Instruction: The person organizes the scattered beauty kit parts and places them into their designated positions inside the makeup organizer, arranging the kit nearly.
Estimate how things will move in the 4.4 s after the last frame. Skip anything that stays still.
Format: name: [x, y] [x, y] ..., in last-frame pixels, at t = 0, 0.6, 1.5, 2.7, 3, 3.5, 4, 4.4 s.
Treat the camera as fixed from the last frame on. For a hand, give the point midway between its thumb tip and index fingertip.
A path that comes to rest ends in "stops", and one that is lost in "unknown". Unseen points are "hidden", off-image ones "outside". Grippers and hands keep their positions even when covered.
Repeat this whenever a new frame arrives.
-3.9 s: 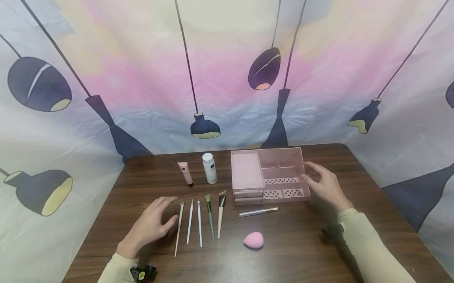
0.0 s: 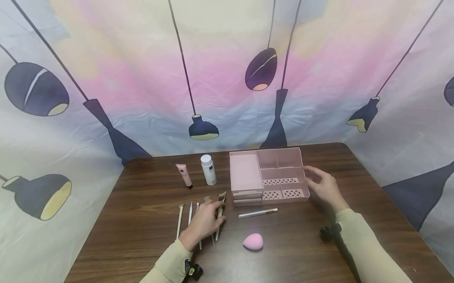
cream makeup brush with wide dark bristles: [220, 215] [219, 214] [216, 204] [223, 178] [227, 175] [231, 171] stops
left hand: [219, 211] [219, 213] [212, 201] [220, 173] [223, 169] [226, 166] stops

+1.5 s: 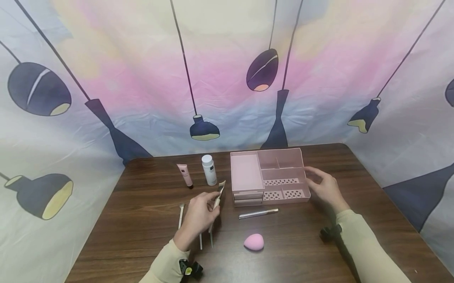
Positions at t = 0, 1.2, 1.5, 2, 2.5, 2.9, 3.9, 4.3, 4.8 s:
cream makeup brush with wide dark bristles: [216, 204] [224, 179] [228, 175] [232, 171] [234, 171] [235, 172] stops
left hand: [213, 201] [221, 173] [224, 170] [227, 166] [228, 165] [230, 167] [230, 167] [226, 170] [222, 180]

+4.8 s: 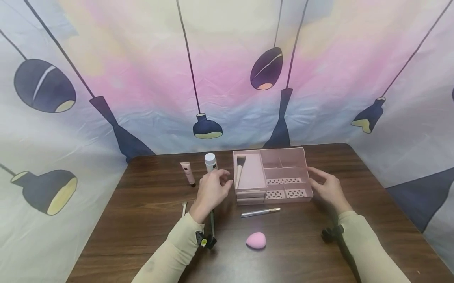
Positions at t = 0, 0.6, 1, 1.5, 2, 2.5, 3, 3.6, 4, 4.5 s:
green makeup brush: [212, 220] [212, 220] [212, 220] [212, 220] [213, 219] [213, 219] [212, 218] [214, 213] [216, 208] [221, 200]
left hand: [225, 178] [216, 195] [211, 202] [209, 206] [209, 207] [208, 209] [208, 208] [209, 200] [213, 195] [218, 187]

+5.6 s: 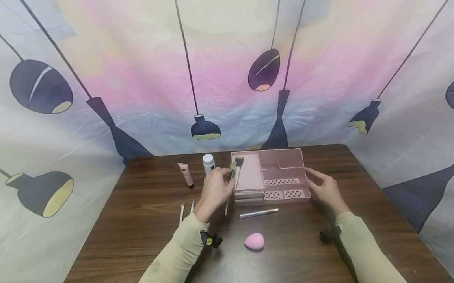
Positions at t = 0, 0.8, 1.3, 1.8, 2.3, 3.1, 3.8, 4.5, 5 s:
green makeup brush: [230, 186] [235, 181] [237, 180] [238, 178] [237, 177] [239, 173] [252, 174] stops
left hand: [227, 175] [231, 170] [233, 168] [234, 166] [233, 166] [236, 161] [237, 160] [226, 165] [221, 168]

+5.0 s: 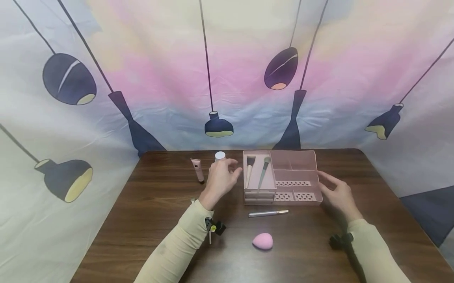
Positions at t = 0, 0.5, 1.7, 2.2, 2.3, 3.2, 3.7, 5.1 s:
left hand: [233, 166] [225, 173] [196, 191] [186, 198] [186, 199] [178, 208] [179, 215] [179, 219]

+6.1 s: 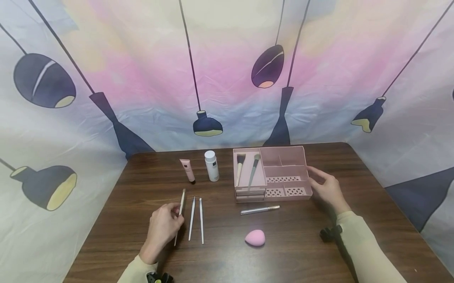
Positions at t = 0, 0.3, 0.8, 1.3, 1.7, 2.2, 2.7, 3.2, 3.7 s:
thin cream makeup brush: [179, 217] [185, 212] [197, 203] [210, 195] [215, 186] [224, 181] [233, 177] [237, 172] [238, 171]
left hand: [174, 212] [179, 207] [191, 199] [205, 189] [210, 182] [219, 177] [229, 170] [232, 167] [235, 165]

